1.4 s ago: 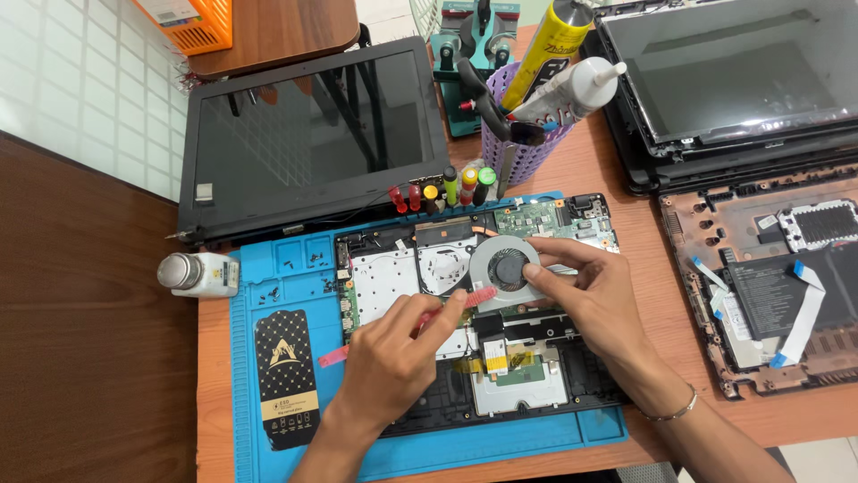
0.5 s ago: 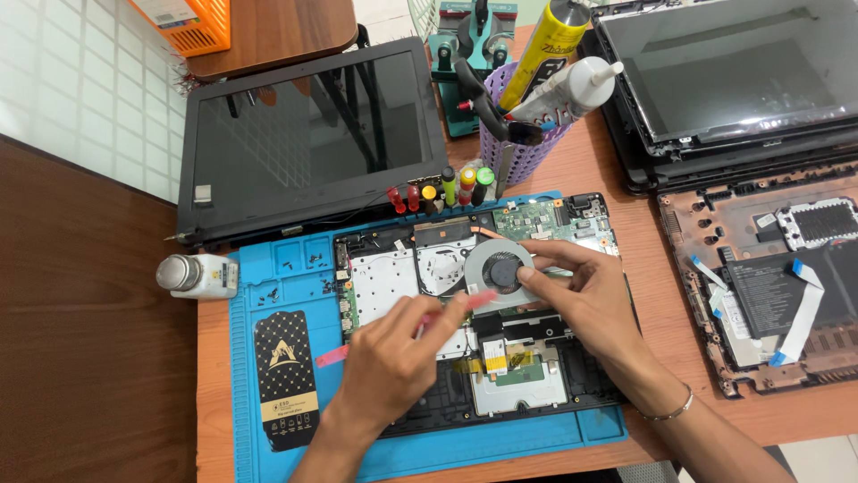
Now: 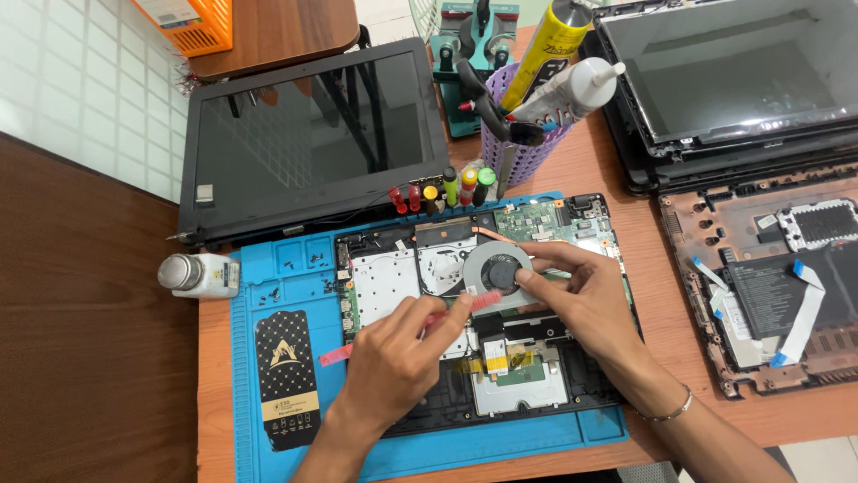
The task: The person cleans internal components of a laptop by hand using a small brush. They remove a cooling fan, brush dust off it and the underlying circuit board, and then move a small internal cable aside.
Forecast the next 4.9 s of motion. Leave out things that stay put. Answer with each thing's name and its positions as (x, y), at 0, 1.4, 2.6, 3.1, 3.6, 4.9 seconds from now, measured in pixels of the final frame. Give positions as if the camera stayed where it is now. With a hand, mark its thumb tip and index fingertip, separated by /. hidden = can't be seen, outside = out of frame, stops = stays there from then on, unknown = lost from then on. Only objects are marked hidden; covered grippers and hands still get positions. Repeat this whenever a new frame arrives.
silver laptop cooling fan: (499, 275) (482, 307) (495, 285) (499, 285) (501, 288) (495, 307)
left hand: (436, 328)/(468, 297) (420, 315)/(451, 279) (422, 314)/(444, 283) (428, 311)/(447, 282) (426, 316)/(452, 280) (450, 330)/(482, 309)
right hand: (522, 278)/(516, 248) (504, 305)/(494, 275) (508, 303)/(503, 278) (510, 302)/(507, 276) (514, 296)/(516, 278) (506, 316)/(530, 269)

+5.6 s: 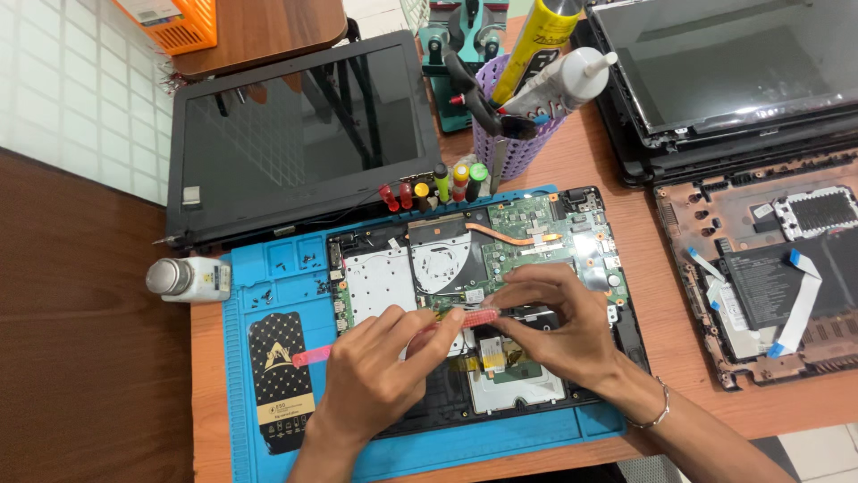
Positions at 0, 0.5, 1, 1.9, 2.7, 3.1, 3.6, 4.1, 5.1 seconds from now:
pink toothbrush: (402, 335) (415, 342) (417, 342) (396, 337) (377, 315) (417, 319) (419, 316) (425, 320) (424, 337)
silver laptop cooling fan: (491, 307) (498, 316) (500, 316) (498, 315) (505, 298) (504, 293) (499, 290) (489, 302) (499, 285)
left hand: (426, 335)/(460, 308) (449, 344)/(475, 320) (447, 342)/(479, 319) (420, 332)/(459, 310) (390, 310)/(413, 280) (425, 322)/(457, 291) (424, 323)/(456, 286) (433, 324)/(465, 290) (446, 335)/(478, 307)
right hand: (496, 322)/(513, 271) (494, 327)/(504, 276) (493, 330)/(501, 274) (488, 330)/(500, 268) (515, 290)/(521, 246) (517, 279)/(505, 255) (510, 284)/(502, 257) (497, 292)/(490, 265) (511, 277)/(503, 249)

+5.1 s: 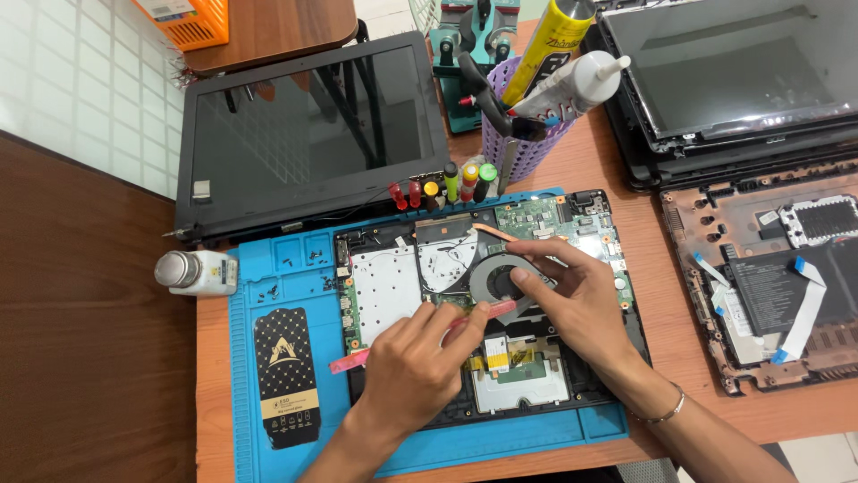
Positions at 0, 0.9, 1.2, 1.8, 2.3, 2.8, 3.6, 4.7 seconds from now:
pink toothbrush: (429, 334) (430, 319) (426, 316) (436, 322) (429, 319) (420, 317) (435, 326) (411, 315)
silver laptop cooling fan: (504, 284) (497, 302) (499, 301) (515, 272) (513, 267) (514, 272) (520, 258) (513, 253)
left hand: (451, 333)/(484, 305) (439, 322)/(472, 289) (428, 322)/(465, 280) (442, 327)/(477, 292) (436, 321)/(468, 286) (433, 314)/(457, 281) (448, 326)/(482, 299) (422, 310)/(448, 275)
right hand: (516, 276)/(509, 249) (507, 287)/(496, 263) (506, 289)/(496, 263) (530, 259)/(520, 235) (530, 258)/(520, 231) (525, 262)/(502, 245) (539, 252)/(518, 236) (531, 269)/(526, 253)

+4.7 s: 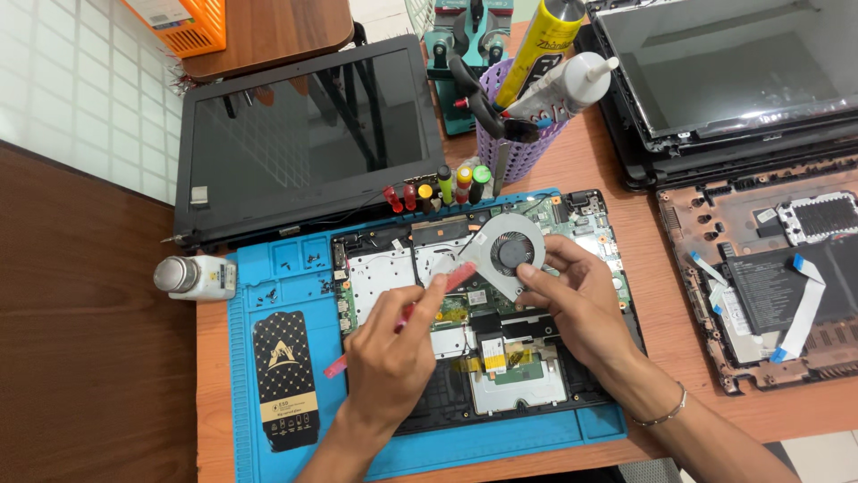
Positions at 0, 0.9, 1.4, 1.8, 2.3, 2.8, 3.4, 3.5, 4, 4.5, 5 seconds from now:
pink toothbrush: (405, 317) (426, 320) (420, 321) (416, 317) (407, 316) (418, 322) (421, 322) (412, 313) (408, 315) (406, 315) (400, 313)
silver laptop cooling fan: (507, 254) (495, 261) (493, 267) (478, 288) (482, 282) (484, 270) (473, 290) (475, 289) (491, 266) (480, 280) (471, 292)
left hand: (416, 311)/(441, 276) (433, 321)/(465, 284) (431, 316)/(459, 287) (421, 321)/(450, 280) (416, 315)/(444, 280) (426, 322)/(457, 289) (431, 322)/(463, 290) (415, 319)/(446, 279) (413, 321)/(445, 282) (414, 310)/(440, 273) (413, 308)/(435, 271)
right hand: (525, 269)/(520, 253) (508, 280)/(509, 263) (511, 287)/(511, 266) (495, 307)/(493, 277) (500, 299)/(499, 272) (504, 289)/(501, 262) (492, 310)/(493, 276) (494, 309)/(496, 275) (509, 282)/(506, 251) (500, 293)/(495, 264) (490, 308)/(486, 278)

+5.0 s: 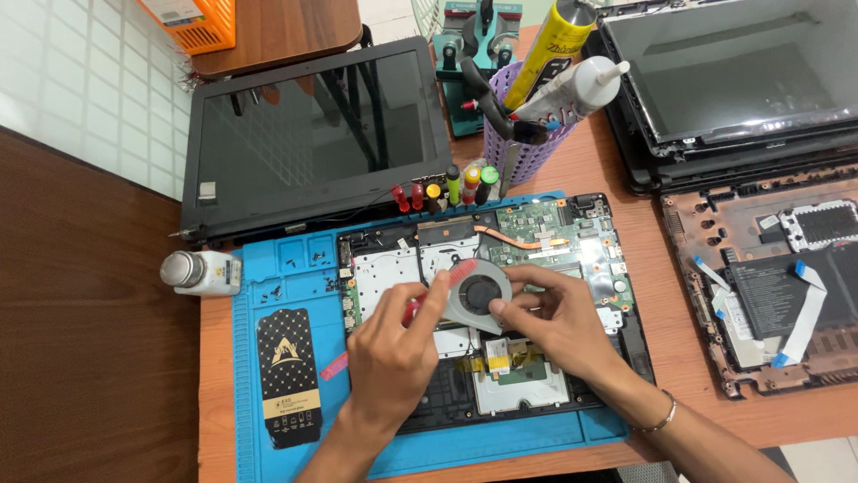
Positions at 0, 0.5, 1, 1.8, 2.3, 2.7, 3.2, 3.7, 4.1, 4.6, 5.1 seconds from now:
pink toothbrush: (409, 313) (415, 313) (429, 320) (438, 335) (442, 337) (435, 326) (425, 320) (438, 330) (408, 319) (431, 323) (393, 305)
silver laptop cooling fan: (477, 294) (507, 258) (503, 260) (503, 261) (507, 256) (505, 255) (505, 257) (506, 255) (503, 259) stops
left hand: (421, 308)/(444, 272) (425, 313)/(450, 275) (436, 323)/(467, 287) (457, 330)/(490, 298) (458, 335)/(491, 301) (443, 327)/(474, 290) (435, 320)/(463, 285) (454, 326)/(486, 298) (423, 302)/(443, 278) (440, 322)/(474, 289) (405, 301)/(428, 266)
right hand: (497, 310)/(492, 280) (527, 272)/(521, 254) (527, 273)/(511, 239) (528, 272)/(515, 246) (531, 270)/(526, 244) (528, 271)/(524, 244) (527, 271)/(526, 244) (527, 271)/(526, 242) (523, 277)/(529, 238) (521, 277)/(534, 236) (519, 283)/(529, 238)

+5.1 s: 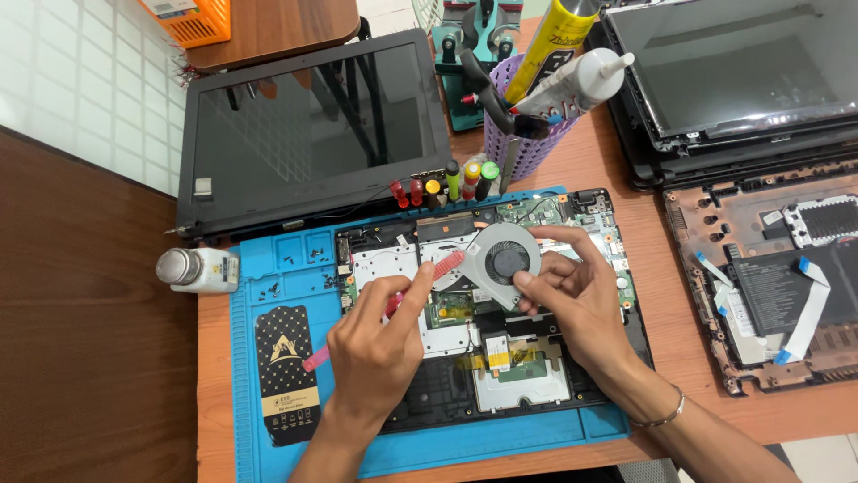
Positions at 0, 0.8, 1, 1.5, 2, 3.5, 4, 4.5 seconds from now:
pink toothbrush: (393, 305) (399, 309) (411, 316) (411, 319) (403, 316) (400, 317) (400, 315) (386, 311)
silver laptop cooling fan: (503, 262) (505, 255) (506, 253) (505, 254) (506, 256) (494, 278) stops
left hand: (405, 300)/(428, 264) (411, 311)/(438, 273) (425, 314)/(456, 282) (432, 310)/(460, 291) (423, 310)/(450, 284) (452, 328)/(472, 310) (452, 324)/(471, 308) (435, 314)/(456, 299)
right hand: (520, 280)/(531, 235) (526, 270)/(521, 233) (527, 267)/(520, 232) (527, 269)/(520, 232) (526, 268)/(517, 231) (516, 282)/(504, 250) (512, 283)/(497, 254) (517, 276)/(497, 255)

